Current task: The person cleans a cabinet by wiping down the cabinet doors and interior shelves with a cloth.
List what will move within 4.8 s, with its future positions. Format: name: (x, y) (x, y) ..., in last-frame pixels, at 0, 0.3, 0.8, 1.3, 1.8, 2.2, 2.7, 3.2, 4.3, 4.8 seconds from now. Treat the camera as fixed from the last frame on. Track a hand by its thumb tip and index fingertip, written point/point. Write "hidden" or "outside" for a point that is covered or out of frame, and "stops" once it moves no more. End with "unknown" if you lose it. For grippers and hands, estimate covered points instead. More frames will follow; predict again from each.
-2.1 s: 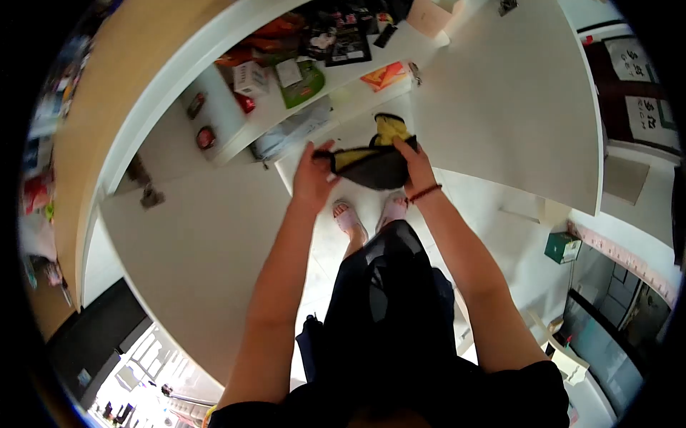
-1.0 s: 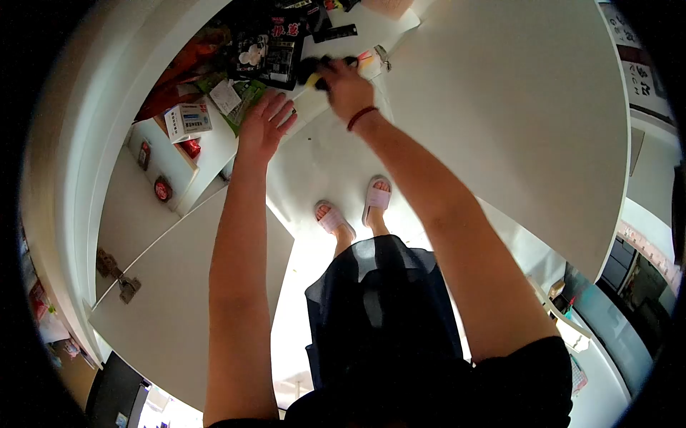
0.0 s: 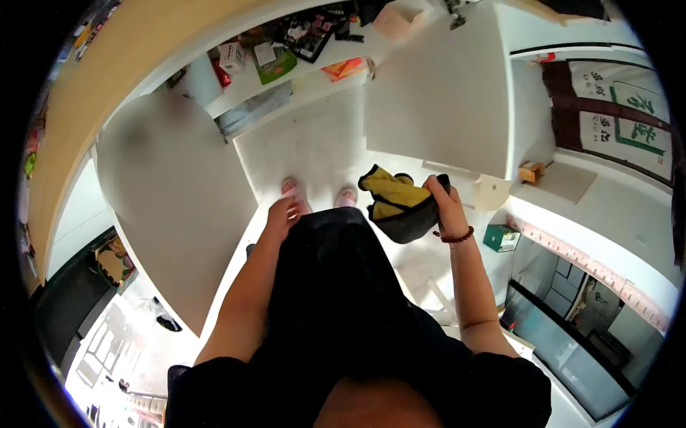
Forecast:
yellow and gray cleaning cloth: (402, 203) (453, 232) (502, 126) (492, 131) (410, 68) (477, 130) (514, 90) (548, 19) (536, 42) (557, 81)
white cabinet door: (177, 214) (177, 214) (177, 214) (220, 224) (185, 150) (204, 102) (229, 92) (371, 77) stops
white cabinet door: (439, 96) (439, 96) (451, 103) (460, 87) (439, 46) (421, 31) (371, 30) stops
white cabinet door: hidden hidden (536, 57) (536, 57) (536, 57) (536, 57) (536, 57) (536, 57) (554, 38) (565, 56)
left hand: (290, 198)/(293, 198) (282, 225)/(288, 224) (221, 284)/(227, 280) (215, 283)/(210, 264) (283, 113)/(278, 107) (328, 125)/(330, 128) (341, 35)/(336, 33) (484, 25)/(479, 16) (519, 33)/(515, 2) (535, 57)/(536, 32)
right hand: (430, 179)/(420, 193) (499, 191)/(477, 196) (504, 159)/(511, 134) (509, 149)/(506, 126) (416, 96)/(398, 91) (522, 116)/(501, 93) (537, 99)/(533, 87) (532, 30)/(540, 20) (539, 50)/(540, 39) (564, 81)/(564, 74)

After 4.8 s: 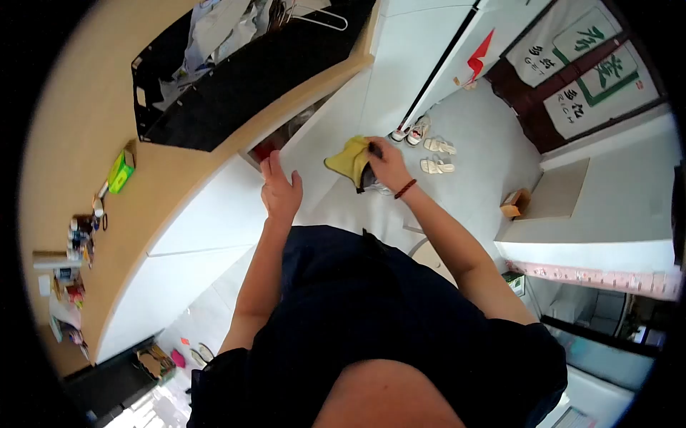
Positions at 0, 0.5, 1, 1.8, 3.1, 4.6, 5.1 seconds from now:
yellow and gray cleaning cloth: (355, 163) (295, 168) (363, 87) (361, 123) (349, 214) (362, 125) (364, 117)
white cabinet door: (322, 139) (347, 135) (352, 135) (359, 148) (363, 158) (355, 163) (360, 160)
left hand: (295, 172)/(276, 150) (313, 191)/(304, 176) (346, 201)/(335, 190) (355, 203)/(344, 193) (357, 222)/(350, 207) (357, 219)/(346, 194) (361, 219)/(349, 194)
right hand: (366, 152)/(367, 141) (327, 196)/(310, 180) (375, 85)/(364, 75) (372, 125)/(358, 111) (372, 216)/(354, 217) (358, 130)/(357, 127) (359, 121)/(357, 117)

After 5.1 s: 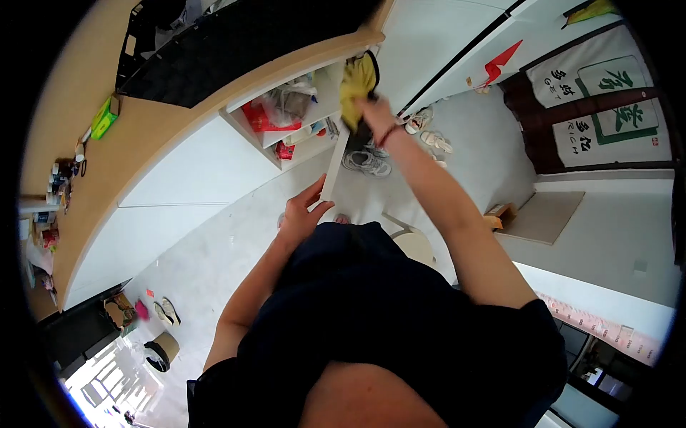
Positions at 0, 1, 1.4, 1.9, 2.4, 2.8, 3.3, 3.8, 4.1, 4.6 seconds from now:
yellow and gray cleaning cloth: (359, 96) (334, 141) (260, 107) (309, 84) (308, 79) (301, 87) (309, 81) (264, 97) stops
white cabinet door: (343, 141) (370, 122) stops
left hand: (332, 203)/(325, 175) (375, 207)/(368, 182) (309, 201)/(305, 185) (280, 209)/(276, 195) (270, 203)/(267, 188) (256, 169)/(253, 159) (244, 175)/(242, 166) (250, 182)/(248, 173) (233, 186)/(232, 178) (236, 173)/(235, 164)
right hand: (352, 100)/(352, 95) (329, 107)/(323, 107) (244, 120)/(245, 105) (297, 89)/(292, 74) (276, 98)/(268, 82) (285, 95)/(278, 77) (286, 94)/(279, 78) (238, 115)/(224, 105) (235, 116)/(223, 108) (247, 115)/(232, 105)

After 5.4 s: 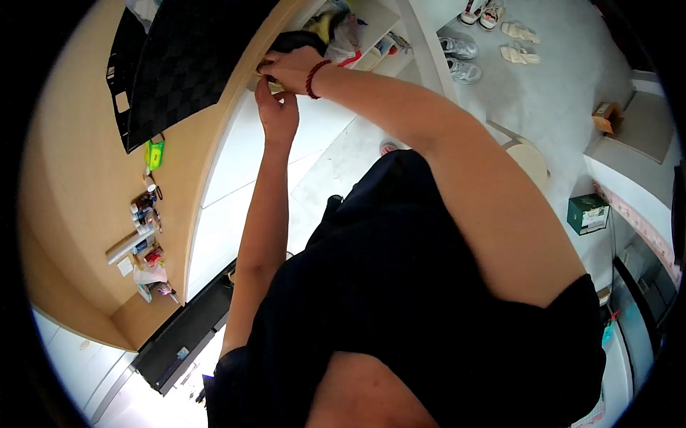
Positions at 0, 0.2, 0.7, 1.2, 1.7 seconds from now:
yellow and gray cleaning cloth: (300, 45) (318, 51) outside (334, 58) (413, 46)
left hand: (288, 92)/(267, 74) (289, 88)/(269, 66) (284, 78)/(268, 54) (285, 80)/(268, 59) (415, 74)/(411, 49)
right hand: (282, 79)/(263, 71) (315, 30)/(318, 23) outside (348, 31)/(352, 22) (428, 100)/(423, 63)

